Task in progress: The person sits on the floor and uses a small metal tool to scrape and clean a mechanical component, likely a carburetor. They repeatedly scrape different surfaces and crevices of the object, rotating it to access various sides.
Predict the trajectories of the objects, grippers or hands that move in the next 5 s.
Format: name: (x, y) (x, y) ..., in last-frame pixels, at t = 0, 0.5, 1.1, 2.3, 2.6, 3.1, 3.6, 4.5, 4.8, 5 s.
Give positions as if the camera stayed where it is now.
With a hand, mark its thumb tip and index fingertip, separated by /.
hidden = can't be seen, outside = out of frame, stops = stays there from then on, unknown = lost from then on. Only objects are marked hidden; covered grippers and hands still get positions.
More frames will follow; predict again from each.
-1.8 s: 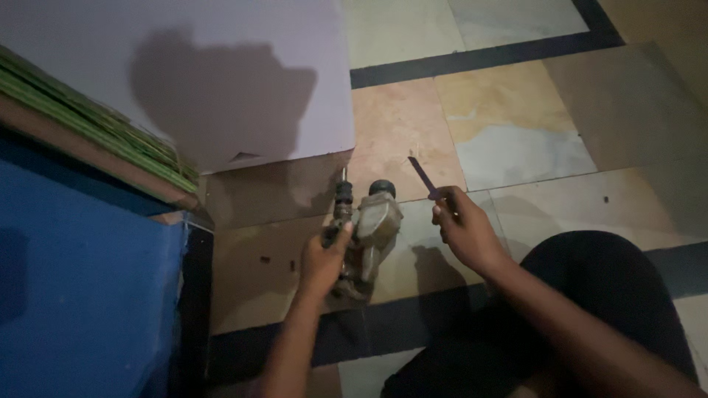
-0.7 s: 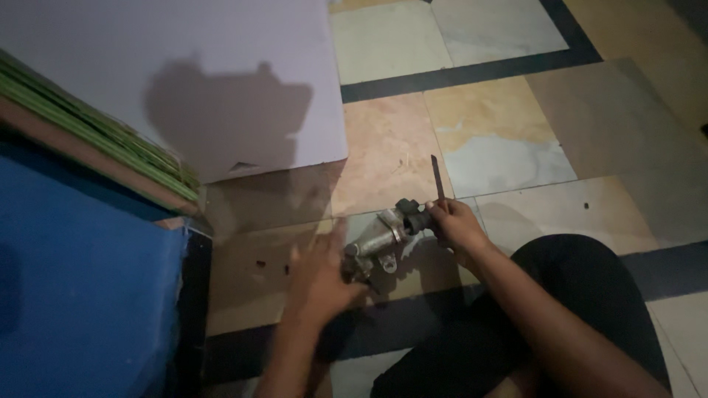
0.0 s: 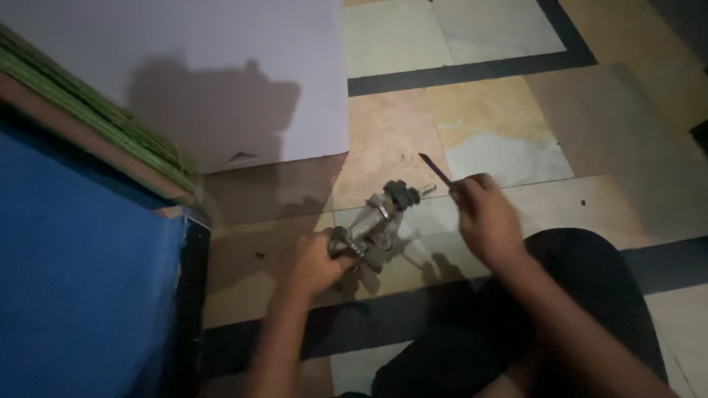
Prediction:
metal master cylinder with plastic reservoir: (370, 226) (374, 215) (373, 214) (368, 210) stops
knife with orange handle: (455, 188) (433, 240) (429, 209) (432, 225) (429, 227) (436, 224) (435, 219) (434, 222) stops
left hand: (354, 262)/(337, 247) (382, 248)/(354, 242) stops
right hand: (457, 191)/(457, 187) (428, 250)/(411, 225) (440, 222)/(425, 200) (402, 222)/(405, 219) (395, 227)/(400, 226) (402, 213)/(406, 213) (404, 211)/(408, 211) (405, 219)/(407, 218) stops

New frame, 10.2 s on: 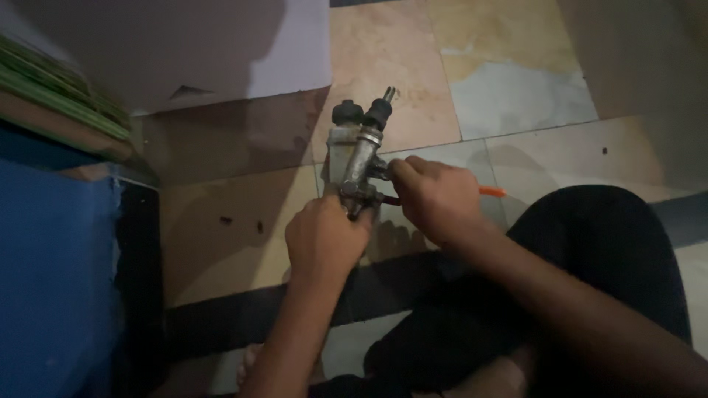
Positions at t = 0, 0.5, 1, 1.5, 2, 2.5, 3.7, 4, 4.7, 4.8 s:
knife with orange handle: (440, 181) (435, 183) (437, 182) (437, 184) (437, 180) (437, 178) (453, 179) stops
left hand: (374, 211)/(345, 214) (372, 211)/(343, 203) (372, 207)/(343, 210) (373, 209)/(344, 209) (371, 209)/(344, 207) (373, 207)/(343, 210) (372, 208)/(344, 205) (374, 205)/(346, 197) (374, 210)/(343, 203) (373, 212)/(344, 203)

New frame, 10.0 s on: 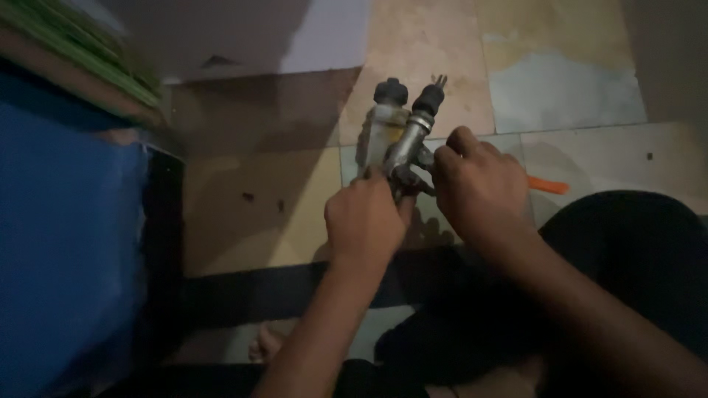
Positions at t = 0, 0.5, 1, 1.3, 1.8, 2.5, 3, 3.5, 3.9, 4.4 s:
metal master cylinder with plastic reservoir: (399, 146) (401, 146) (402, 149) (403, 147) (402, 147) (400, 150) (372, 142) (395, 145) (370, 121) (381, 136)
knife with orange handle: (494, 175) (501, 178) (501, 182) (497, 172) (500, 170) (486, 141) (496, 138) (494, 129) (513, 113) (526, 100)
left hand: (410, 200)/(380, 197) (411, 202)/(379, 194) (410, 203)/(378, 194) (411, 204)/(380, 197) (411, 204)/(379, 202) (401, 198)/(375, 180) (372, 190)/(361, 183) (396, 195)/(376, 162) (376, 191)/(350, 140) (354, 185)/(358, 163)
right hand: (440, 177)/(446, 177) (442, 172)/(451, 173) (443, 172)/(450, 172) (441, 171)/(450, 169) (442, 172)/(449, 170) (475, 142)/(470, 134) (467, 142)/(469, 138) (471, 128)/(469, 121) (508, 111)/(507, 108) (525, 99)/(525, 98)

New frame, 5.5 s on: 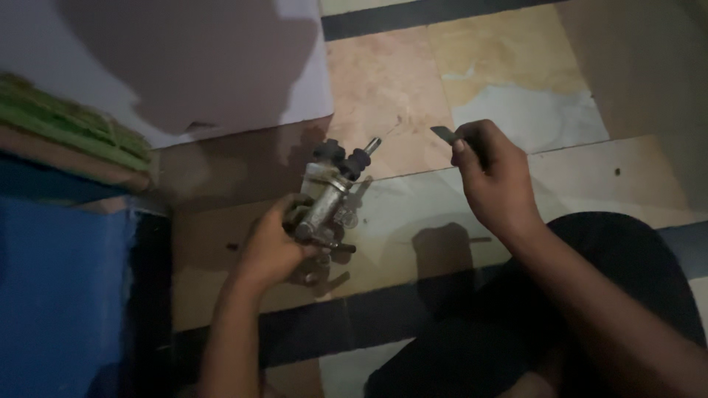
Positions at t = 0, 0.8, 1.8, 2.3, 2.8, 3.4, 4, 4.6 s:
knife with orange handle: (461, 144) (411, 170) (414, 177) (414, 170) (418, 168) (420, 176) (415, 177) (410, 177)
left hand: (325, 253)/(303, 198) (327, 247)/(311, 196) (331, 245)/(316, 192) stops
right hand: (457, 144)/(459, 143) (378, 194)/(374, 191) (386, 197)/(375, 200) (370, 197)/(384, 197) (370, 193)/(381, 197) (370, 197)/(382, 200) stops

